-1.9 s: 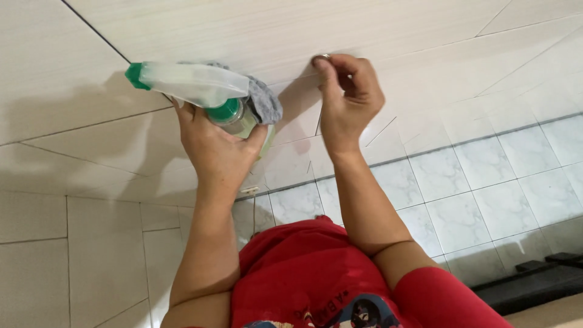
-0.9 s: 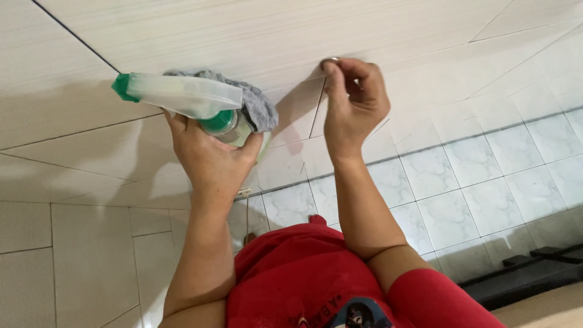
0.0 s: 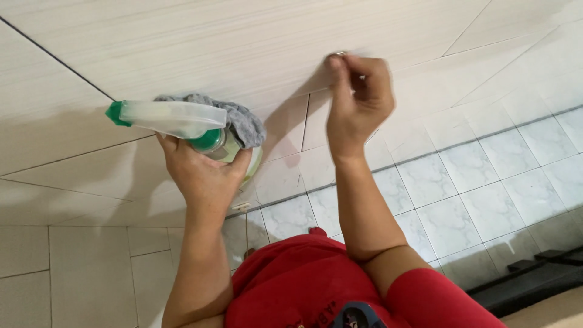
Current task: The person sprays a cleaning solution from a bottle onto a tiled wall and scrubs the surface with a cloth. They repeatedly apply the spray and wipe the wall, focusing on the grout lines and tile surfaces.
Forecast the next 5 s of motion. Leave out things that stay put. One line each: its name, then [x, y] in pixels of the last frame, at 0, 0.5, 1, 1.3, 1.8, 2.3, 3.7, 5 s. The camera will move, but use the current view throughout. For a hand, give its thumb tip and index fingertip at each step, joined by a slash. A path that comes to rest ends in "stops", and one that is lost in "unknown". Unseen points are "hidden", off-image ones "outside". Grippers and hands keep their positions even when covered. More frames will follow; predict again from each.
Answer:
clear spray bottle with green nozzle: [206, 138] [246, 108] [323, 104] [258, 125] [185, 146] [229, 167] [200, 155] [194, 146]
grey cloth: [242, 122] [276, 111] [284, 82] [283, 136] [222, 151] [254, 187] [189, 114] [167, 117]
small metal coin: [338, 56] [329, 70] [346, 64] [283, 90] [251, 102] [234, 173] [185, 154] hidden
left hand: [251, 136]/[201, 108] [279, 127]/[226, 96] [318, 136]/[299, 107] [276, 154]/[243, 124] [223, 171]/[174, 140] [249, 195]/[229, 156] [241, 166]/[209, 124] [232, 164]/[187, 124]
right hand: [327, 62]/[335, 61] [327, 73]/[336, 71] [348, 74]/[355, 68] [275, 88]/[287, 89] [246, 98]/[255, 101] [237, 170]/[246, 169] [197, 170]/[195, 155] [211, 125]/[196, 118]

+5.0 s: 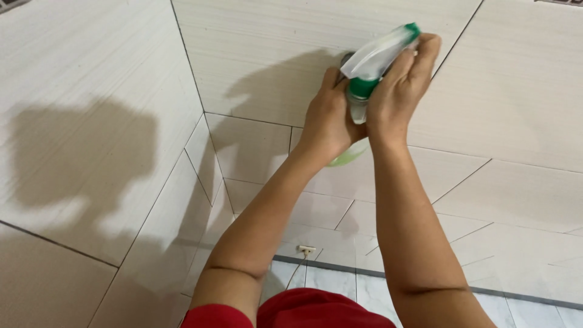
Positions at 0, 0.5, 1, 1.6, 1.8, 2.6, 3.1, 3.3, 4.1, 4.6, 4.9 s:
clear spray bottle with green nozzle: [363, 85] [368, 89] [390, 95] [330, 81] [301, 64] [382, 132] [361, 180] [368, 192] [330, 238] [311, 240] [310, 243]
grey cloth: [345, 64] [344, 73] [362, 82] [302, 75] [274, 62] [360, 119] [346, 170] [348, 177] [356, 214] [336, 215] [334, 216]
small metal coin: hidden [402, 67] [431, 58] [360, 36] [327, 10] [411, 106] [377, 148] [386, 157] [382, 130] [367, 137] [347, 130]
left hand: [369, 127]/[357, 75] [352, 103]/[349, 90] [384, 137]/[379, 92] [342, 110]/[317, 68] [309, 83]/[295, 57] [377, 170]/[370, 127] [373, 217]/[364, 169] [372, 233]/[374, 188] [321, 265]/[337, 217] [316, 270]/[323, 218] [312, 270]/[322, 224]
right hand: [413, 50]/[405, 41] [405, 72]/[399, 71] [439, 67]/[425, 62] [368, 41]/[356, 37] [331, 14]/[319, 11] [417, 111]/[408, 113] [384, 146]/[372, 149] [390, 154]/[375, 156] [379, 131]/[380, 133] [368, 136]/[374, 135] [354, 130]/[357, 129]

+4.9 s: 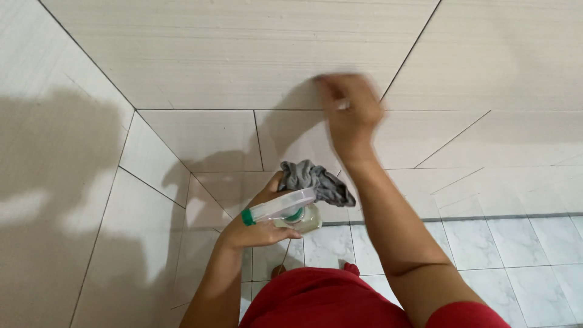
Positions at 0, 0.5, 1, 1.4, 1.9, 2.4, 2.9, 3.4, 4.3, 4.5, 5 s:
clear spray bottle with green nozzle: [293, 214] [275, 134] [293, 171] [281, 158] [231, 106] [204, 92] [219, 101] [226, 112] [240, 128] [239, 122] [243, 128]
grey cloth: [316, 181] [303, 112] [321, 162] [318, 148] [287, 110] [266, 96] [276, 99] [278, 110] [284, 124] [284, 119] [285, 125]
small metal coin: [318, 79] [336, 70] [289, 74] [299, 63] [293, 56] [295, 45] [291, 53] [297, 41] [277, 32] [277, 35] [285, 40]
left hand: [299, 241]/[304, 192] [279, 163]/[269, 104] [301, 196]/[290, 138] [294, 184]/[289, 146] [238, 150]/[236, 77] [219, 134]/[207, 63] [230, 140]/[224, 71] [236, 145]/[231, 79] [248, 156]/[243, 96] [249, 152]/[242, 89] [253, 151]/[247, 93]
right hand: [326, 78]/[330, 77] [339, 67]/[345, 71] [299, 65]/[302, 69] [305, 55]/[307, 64] [304, 47]/[307, 48] [314, 39]/[312, 44] [293, 47]/[304, 54] [301, 40]/[308, 45] [280, 32]/[290, 43] [280, 37]/[289, 46] [283, 38]/[294, 51]

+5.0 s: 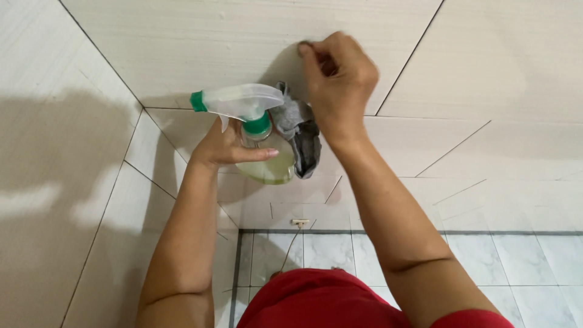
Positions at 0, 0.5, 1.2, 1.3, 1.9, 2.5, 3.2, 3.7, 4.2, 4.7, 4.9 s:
clear spray bottle with green nozzle: [259, 131] [260, 125] [265, 132] [268, 132] [269, 136] [271, 136] [266, 145] [268, 146] [266, 144] [268, 140] [259, 146]
grey cloth: [299, 129] [300, 124] [305, 132] [304, 139] [305, 132] [304, 138] [299, 141] [298, 144] [298, 141] [302, 150] [293, 147]
small metal coin: [304, 46] [306, 50] [309, 45] [288, 43] [331, 67] [305, 65] [313, 69] [300, 95] [306, 89] [294, 82] [375, 34]
left hand: [267, 154]/[263, 99] [269, 150]/[266, 95] [274, 153]/[270, 103] [276, 154]/[273, 108] [281, 160]/[275, 123] [282, 162]/[273, 130] [277, 167]/[272, 125] [279, 167]/[275, 126] [279, 167]/[275, 122] [282, 168]/[275, 125] [272, 168]/[268, 128]
right hand: [302, 44]/[312, 56] [303, 49]/[313, 61] [304, 46]/[313, 55] [292, 45]/[302, 55] [327, 65]/[335, 73] [304, 62]/[310, 70] [305, 65]/[314, 72] [299, 92]/[307, 97] [299, 89]/[307, 95] [296, 79]/[304, 84] [363, 35]/[371, 41]

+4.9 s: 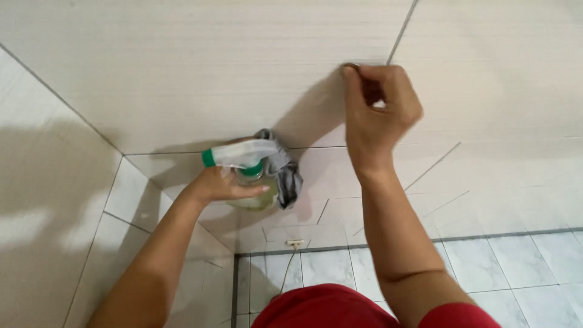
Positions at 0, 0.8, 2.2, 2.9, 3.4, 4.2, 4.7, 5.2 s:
clear spray bottle with green nozzle: [250, 171] [334, 134] [323, 135] [313, 136] [312, 136] [304, 144] [321, 146] [326, 155]
grey cloth: [283, 170] [374, 136] [367, 128] [359, 129] [356, 131] [352, 137] [364, 143] [366, 153]
small metal coin: [350, 67] outside outside hidden hidden outside outside outside
left hand: [264, 192]/[257, 154] [355, 155]/[333, 95] [347, 151]/[332, 108] [339, 153]/[321, 108] [337, 155]/[320, 112] [330, 164]/[315, 123] [342, 169]/[326, 127] [347, 172]/[333, 117]
right hand: [339, 68]/[347, 74] outside outside outside outside outside/[442, 3] outside outside/[365, 9]

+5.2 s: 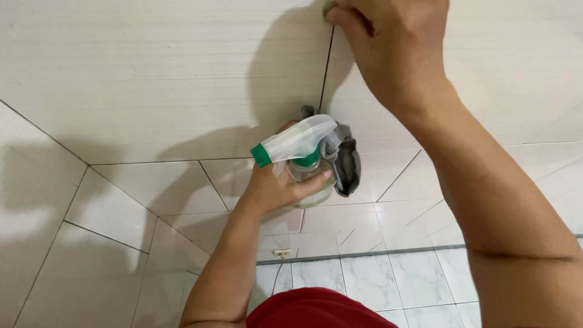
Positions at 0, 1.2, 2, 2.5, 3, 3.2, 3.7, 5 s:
clear spray bottle with green nozzle: [305, 160] [299, 153] [288, 148] [292, 150] [293, 151] [295, 152] [292, 154] [286, 159]
grey cloth: [343, 157] [335, 149] [325, 142] [328, 144] [328, 146] [329, 147] [327, 149] [322, 154]
small metal coin: [330, 10] [292, 36] [288, 21] [285, 10] [298, 23] [296, 27] [322, 35] [276, 54]
left hand: [327, 175]/[309, 124] [320, 169]/[303, 123] [313, 160]/[292, 122] [315, 164]/[296, 126] [315, 164]/[295, 125] [315, 165]/[296, 126] [314, 167]/[289, 122] [308, 172]/[285, 130]
right hand: [322, 16]/[324, 24] [289, 41]/[302, 50] unknown

